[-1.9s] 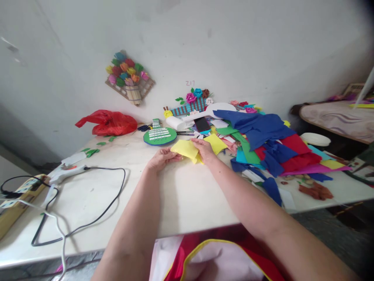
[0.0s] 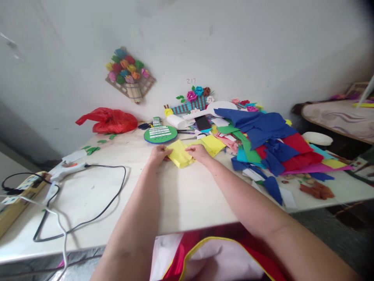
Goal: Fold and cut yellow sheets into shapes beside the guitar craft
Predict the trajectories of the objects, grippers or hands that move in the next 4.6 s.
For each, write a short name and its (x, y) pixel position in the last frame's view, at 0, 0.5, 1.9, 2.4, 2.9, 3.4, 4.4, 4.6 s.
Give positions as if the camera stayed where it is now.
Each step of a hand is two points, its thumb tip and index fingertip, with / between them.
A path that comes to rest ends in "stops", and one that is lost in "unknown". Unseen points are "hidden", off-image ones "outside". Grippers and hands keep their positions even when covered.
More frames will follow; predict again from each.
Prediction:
left hand: (175, 150)/(168, 151) (175, 153)/(169, 151) (177, 150)/(174, 147) (175, 147)/(174, 153) (180, 157)/(175, 159) (175, 154)/(168, 154) (180, 160)/(178, 151) (181, 163)/(179, 151)

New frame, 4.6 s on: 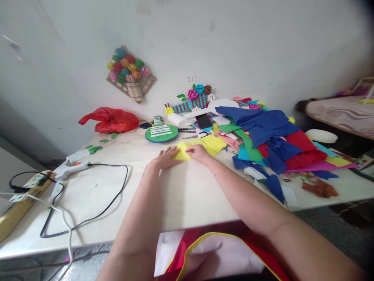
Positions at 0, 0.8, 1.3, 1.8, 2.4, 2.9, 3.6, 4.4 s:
left hand: (182, 161)/(180, 150) (178, 157)/(176, 146) (178, 157)/(184, 148) (184, 159)/(185, 149) (187, 160)/(187, 151) (178, 156)/(180, 146) (175, 158)/(171, 149) unknown
right hand: (188, 153)/(185, 152) (189, 154)/(186, 153) (189, 154)/(186, 153) (190, 155)/(186, 153) (186, 145)/(184, 138) (177, 155)/(181, 146) (178, 159)/(182, 149) (177, 161)/(182, 148)

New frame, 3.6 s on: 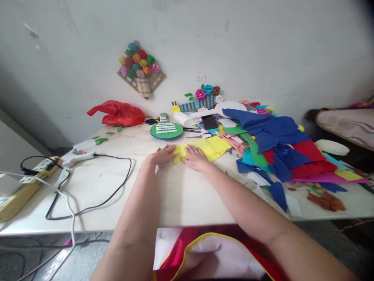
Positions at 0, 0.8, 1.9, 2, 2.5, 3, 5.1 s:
yellow sheet: (187, 153) (186, 152) (190, 150) (190, 150) (193, 150) (194, 149) (187, 151)
right hand: (181, 157)/(185, 148) (180, 159)/(186, 147) (175, 157)/(176, 149) (175, 157)/(176, 149) (176, 158)/(175, 147) (182, 152)/(184, 145) (187, 152)/(190, 144)

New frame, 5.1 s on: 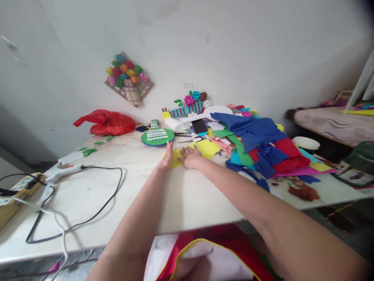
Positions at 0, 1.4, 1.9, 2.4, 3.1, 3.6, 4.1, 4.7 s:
right hand: (179, 157)/(181, 149) (169, 161)/(172, 152) (170, 161)/(172, 151) (170, 161)/(172, 151) (182, 150)/(180, 145) (187, 152)/(184, 145) (182, 151)/(183, 147) (183, 150)/(182, 148)

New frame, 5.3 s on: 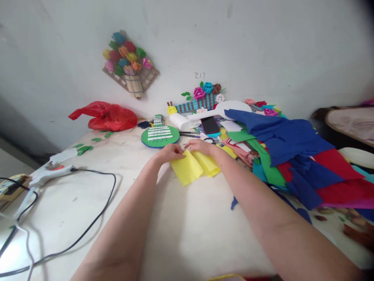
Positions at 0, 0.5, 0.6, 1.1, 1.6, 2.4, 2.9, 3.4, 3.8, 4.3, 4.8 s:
left hand: (185, 157)/(181, 155) (184, 158)/(182, 156) (183, 158)/(180, 156) (181, 158)/(180, 157) (181, 157)/(180, 154) (179, 155)/(180, 151) (177, 155)/(177, 152) (177, 155)/(178, 154) (177, 156)/(178, 152) (176, 154)/(177, 151) (179, 154)/(180, 149)
right hand: (189, 150)/(186, 150) (186, 156)/(188, 154) (186, 156)/(189, 154) (185, 156)/(186, 156) (186, 155)/(185, 154) (185, 153)/(183, 151) (181, 155)/(180, 153) (182, 159)/(177, 157) (184, 157)/(179, 156) (183, 156)/(180, 153) (181, 150)/(183, 155)

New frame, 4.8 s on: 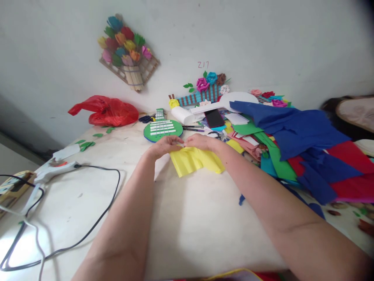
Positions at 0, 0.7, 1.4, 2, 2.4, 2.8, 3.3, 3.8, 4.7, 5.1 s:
right hand: (185, 145)/(187, 149) (187, 144)/(190, 144) (189, 141)/(186, 137) (190, 140)/(188, 138) (190, 140)/(187, 139) (189, 141)/(187, 140) (189, 143)/(191, 143) stops

